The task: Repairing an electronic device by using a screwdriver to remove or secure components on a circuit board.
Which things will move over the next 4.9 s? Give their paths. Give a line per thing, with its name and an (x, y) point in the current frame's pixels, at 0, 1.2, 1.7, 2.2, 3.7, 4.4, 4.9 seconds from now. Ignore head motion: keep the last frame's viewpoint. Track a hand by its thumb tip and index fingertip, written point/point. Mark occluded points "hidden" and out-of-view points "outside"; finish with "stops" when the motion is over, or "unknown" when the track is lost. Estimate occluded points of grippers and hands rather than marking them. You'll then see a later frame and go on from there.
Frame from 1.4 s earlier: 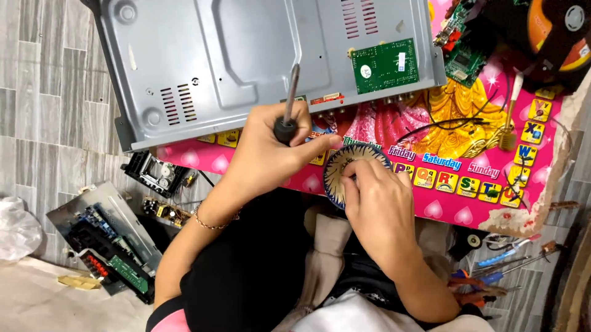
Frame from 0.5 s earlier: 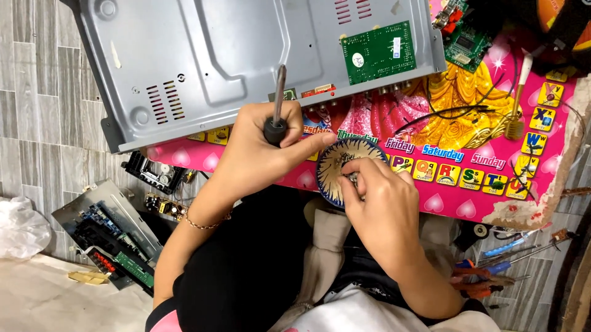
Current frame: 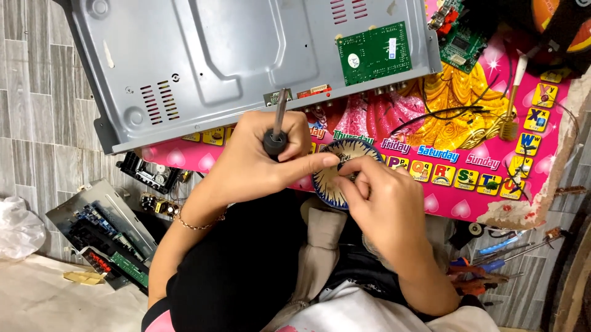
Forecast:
black-handled screwdriver: (276, 134) (327, 141) (300, 115) (298, 113) (280, 115) (276, 131) (265, 136)
gray metal player chassis with green circuit board: (248, 44) (248, 44) (249, 27) (242, 22) (247, 17) (245, 21) (249, 25)
small metal screw: hidden (377, 189) (409, 174) (441, 165) (433, 187) (425, 138) (407, 91)
left hand: (336, 159)/(279, 161) (375, 185)/(325, 166) (334, 116)/(303, 133) (301, 116)/(304, 122) (273, 121)/(295, 99) (275, 127)/(281, 130) (292, 102)/(275, 135)
right hand: (340, 182)/(347, 180) (363, 192)/(380, 180) (411, 177)/(418, 174) (441, 174)/(445, 171) (437, 196)/(440, 188) (426, 145)/(434, 141) (407, 96)/(415, 94)

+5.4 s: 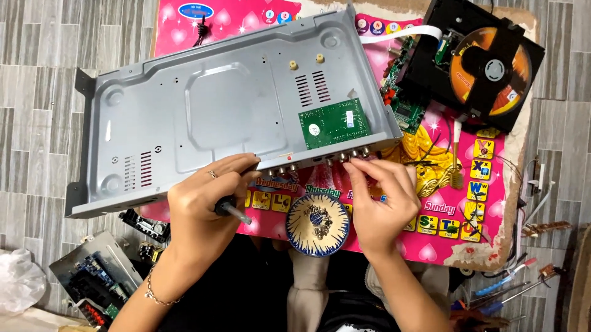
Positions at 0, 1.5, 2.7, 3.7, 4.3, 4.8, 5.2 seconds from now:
black-handled screwdriver: (228, 207) (243, 207) (263, 192) (281, 177) (291, 183) (285, 199) (370, 225)
gray metal player chassis with green circuit board: (233, 113) (239, 120) (228, 137) (235, 134) (233, 133) (233, 125) (246, 123)
left hand: (255, 173)/(237, 206) (265, 179)/(250, 208) (255, 204)/(256, 199) (268, 191)/(283, 173) (292, 194)/(292, 180) (282, 196)/(279, 194) (272, 187)/(284, 193)
right hand: (348, 160)/(354, 161) (356, 159)/(362, 158) (369, 152)/(381, 156) unknown

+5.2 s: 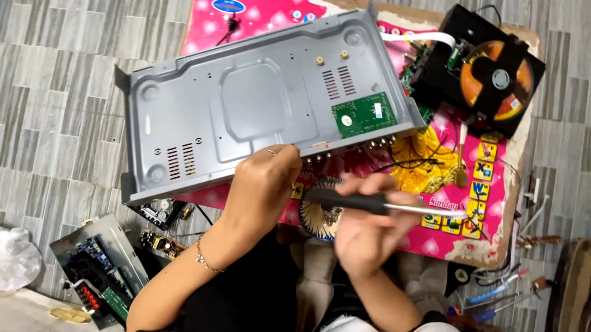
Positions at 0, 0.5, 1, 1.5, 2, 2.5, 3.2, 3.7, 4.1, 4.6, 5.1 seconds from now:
black-handled screwdriver: (374, 204) (401, 196) (391, 191) (389, 187) (387, 189) (387, 188) (384, 184) (379, 179) stops
left hand: (282, 169)/(293, 174) (285, 160)/(283, 179) (288, 159)/(280, 183) (288, 162)/(277, 188) (291, 163)/(280, 189) (289, 164)/(280, 189) (286, 163)/(278, 186) (283, 165)/(280, 182) (311, 170)/(306, 142) (327, 165)/(316, 138) (328, 156)/(314, 143)
right hand: (388, 212)/(392, 196) (392, 206)/(407, 187) (389, 200)/(394, 183) (387, 197)/(391, 181) (386, 201)/(387, 193) (380, 203)/(392, 193) (386, 198)/(381, 196) (380, 192)/(380, 187) (382, 192)/(382, 186) (380, 192)/(392, 186) (374, 188)/(390, 185)

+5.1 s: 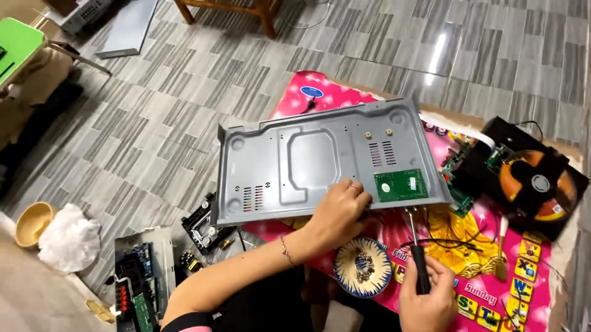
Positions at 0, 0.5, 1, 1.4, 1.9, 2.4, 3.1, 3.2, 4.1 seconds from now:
right hand: (410, 258)/(426, 259) (414, 259)/(428, 259) (415, 260)/(425, 258) (430, 261)/(409, 263) (417, 259)/(425, 262) (428, 257)/(411, 254) (431, 259)/(405, 258) (433, 257)/(405, 257) (435, 263)/(418, 259)

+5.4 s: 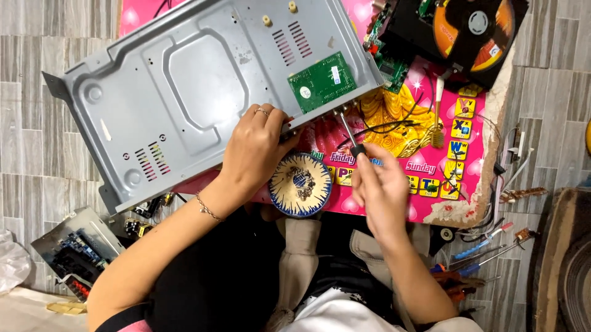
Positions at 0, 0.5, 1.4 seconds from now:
black-handled screwdriver: (357, 149) (354, 151) (345, 161)
right hand: (361, 156)/(357, 151) (354, 160)/(362, 153) (355, 166)/(331, 167)

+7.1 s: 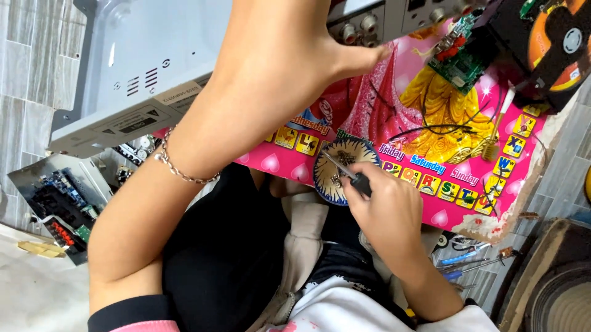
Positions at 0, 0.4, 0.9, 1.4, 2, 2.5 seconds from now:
black-handled screwdriver: (354, 177) (353, 177) (366, 173) (349, 175) stops
gray metal player chassis with green circuit board: (203, 51) (250, 30) (240, 38) (244, 42) (243, 41) (245, 47)
left hand: (395, 46)/(330, 17) (405, 50)/(304, 14) (375, 57)/(325, 32) (375, 64)/(321, 42) (373, 70)/(312, 37) (372, 71)/(320, 45)
right hand: (346, 182)/(352, 172) (360, 190)/(354, 173) (363, 180)/(362, 167) (360, 192)/(347, 170) stops

